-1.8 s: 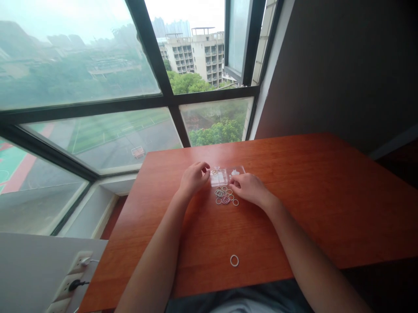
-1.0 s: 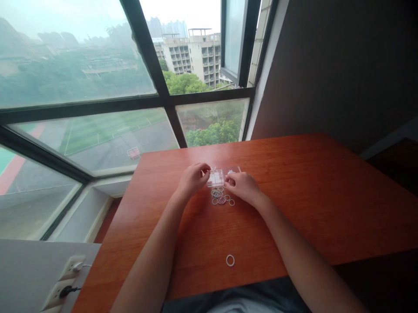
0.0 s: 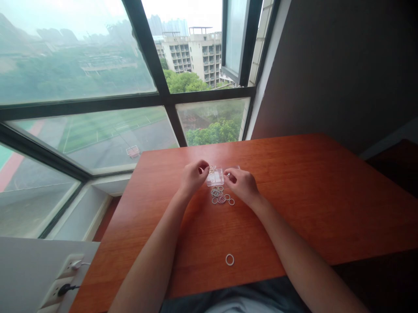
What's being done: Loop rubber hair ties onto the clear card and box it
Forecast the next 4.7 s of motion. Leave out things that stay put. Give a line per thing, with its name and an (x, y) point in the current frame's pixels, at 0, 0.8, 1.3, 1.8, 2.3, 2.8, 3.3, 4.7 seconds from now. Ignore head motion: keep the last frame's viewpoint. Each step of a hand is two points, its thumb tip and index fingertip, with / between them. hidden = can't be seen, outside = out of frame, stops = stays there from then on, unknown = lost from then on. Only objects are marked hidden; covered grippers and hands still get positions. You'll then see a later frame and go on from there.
cream hair tie: hidden (219, 189) (222, 190) (226, 179) (223, 178) (213, 173) (211, 170) hidden
left hand: (208, 168)/(209, 169) (207, 170)/(208, 170) (209, 172)/(211, 172) (213, 174)/(216, 173) (222, 177)/(224, 179) (214, 173)/(216, 173) (207, 170)/(208, 168) (209, 170)/(211, 170)
right hand: (226, 177)/(225, 177) (223, 191)/(216, 189) (225, 192)/(224, 193) (227, 180)/(226, 180) (227, 179)/(226, 179) (228, 178)/(226, 177) (227, 180)/(225, 180) (225, 183)/(223, 183)

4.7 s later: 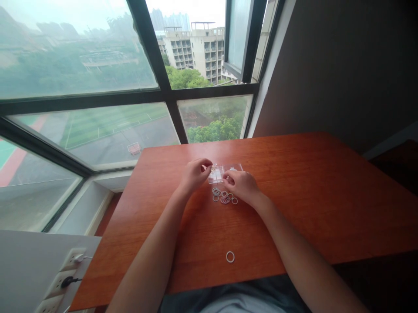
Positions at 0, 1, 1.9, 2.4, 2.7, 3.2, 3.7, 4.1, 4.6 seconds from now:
white hair tie: (230, 256) (230, 256) (230, 256) (230, 256) (230, 256) (230, 256) (230, 256) (223, 217) (222, 208)
pale yellow hair tie: (224, 181) (222, 174) (212, 169) (212, 169) hidden hidden hidden hidden hidden
left hand: (210, 168)/(212, 167) (219, 174)/(220, 176) (206, 165)/(207, 162) stops
right hand: (226, 181)/(224, 180) (227, 177)/(225, 176) (226, 177)/(224, 176) (227, 179)/(225, 179) (220, 215)/(222, 211) (228, 251)/(222, 241) (228, 254)/(225, 239) (225, 216)/(226, 216) (225, 204)/(224, 207)

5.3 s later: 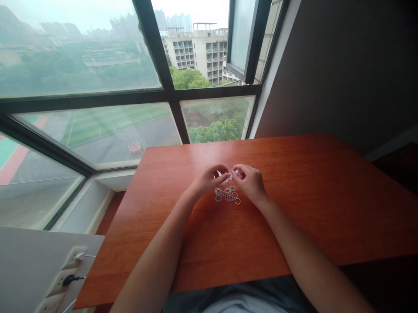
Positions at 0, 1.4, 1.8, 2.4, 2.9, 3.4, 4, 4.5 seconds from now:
pale pink hair tie: hidden hidden hidden (225, 190) (229, 171) (228, 171) (218, 167) hidden
left hand: (230, 175)/(229, 176) (211, 166)/(213, 167) (210, 166)/(212, 166) (211, 166)/(212, 166) (219, 169)/(221, 169) (227, 171)/(227, 172) (216, 168)/(218, 166) (212, 166)/(215, 163)
right hand: (234, 172)/(233, 172) (229, 184)/(227, 185) (228, 191)/(227, 190) (229, 188)/(228, 189) (233, 170)/(233, 171) (232, 172)/(231, 171) (230, 177)/(228, 176) (228, 180)/(226, 180)

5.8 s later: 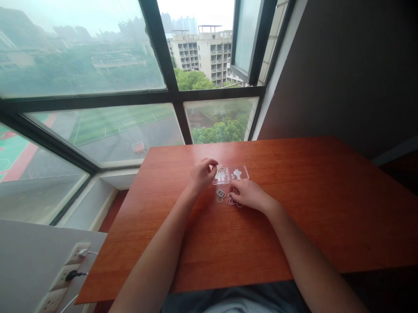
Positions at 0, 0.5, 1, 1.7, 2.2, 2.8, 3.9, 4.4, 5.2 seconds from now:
pastel hair tie: (230, 195) (229, 192) (233, 175) (218, 168) (219, 168) hidden hidden hidden hidden
cream hair tie: (239, 203) (239, 203) (239, 203) (239, 203) (239, 203) (239, 203) (235, 200) (232, 185) (232, 174)
left hand: (214, 168)/(218, 167) (215, 168)/(218, 167) (221, 169)/(222, 169) (218, 166)/(218, 167) (217, 168)/(218, 168) (213, 171)/(214, 166) (214, 173)/(216, 169) (215, 171)/(216, 167) (229, 174)/(229, 175)
right hand: (233, 193)/(231, 194) (232, 193)/(231, 195) (235, 175)/(235, 176) (235, 175)/(234, 174) (234, 177)/(233, 177) (241, 196)/(240, 197) (237, 199)/(238, 200) (235, 190)/(234, 191) (236, 176)/(234, 175)

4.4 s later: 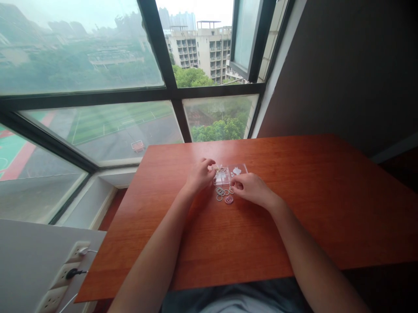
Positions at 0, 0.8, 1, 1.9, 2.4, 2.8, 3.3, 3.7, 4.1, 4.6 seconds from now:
cream hair tie: (232, 183) (232, 172) (221, 168) hidden hidden hidden hidden hidden hidden hidden
left hand: (214, 169)/(216, 166) (228, 172)/(229, 173) (219, 167)/(220, 167) stops
right hand: (235, 188)/(233, 190) (236, 174)/(234, 173) (235, 174)/(233, 175) (228, 192)/(225, 191) (227, 195)/(227, 197) (227, 195)/(227, 196) (227, 195)/(229, 198) (228, 194)/(227, 195) (231, 196)/(229, 198) (234, 205)/(227, 204)

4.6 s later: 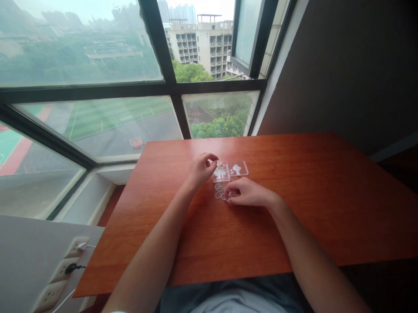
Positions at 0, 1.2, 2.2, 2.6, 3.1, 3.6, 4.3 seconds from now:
light pink hair tie: (227, 196) (233, 169) (220, 165) hidden hidden hidden hidden
left hand: (215, 163)/(218, 161) (232, 170)/(233, 170) (216, 164)/(219, 163) stops
right hand: (233, 202)/(226, 201) (236, 167)/(235, 167) (230, 179)/(228, 179) (226, 190)/(220, 187) (228, 190)/(225, 190) (228, 190)/(224, 190) (227, 188)/(228, 189)

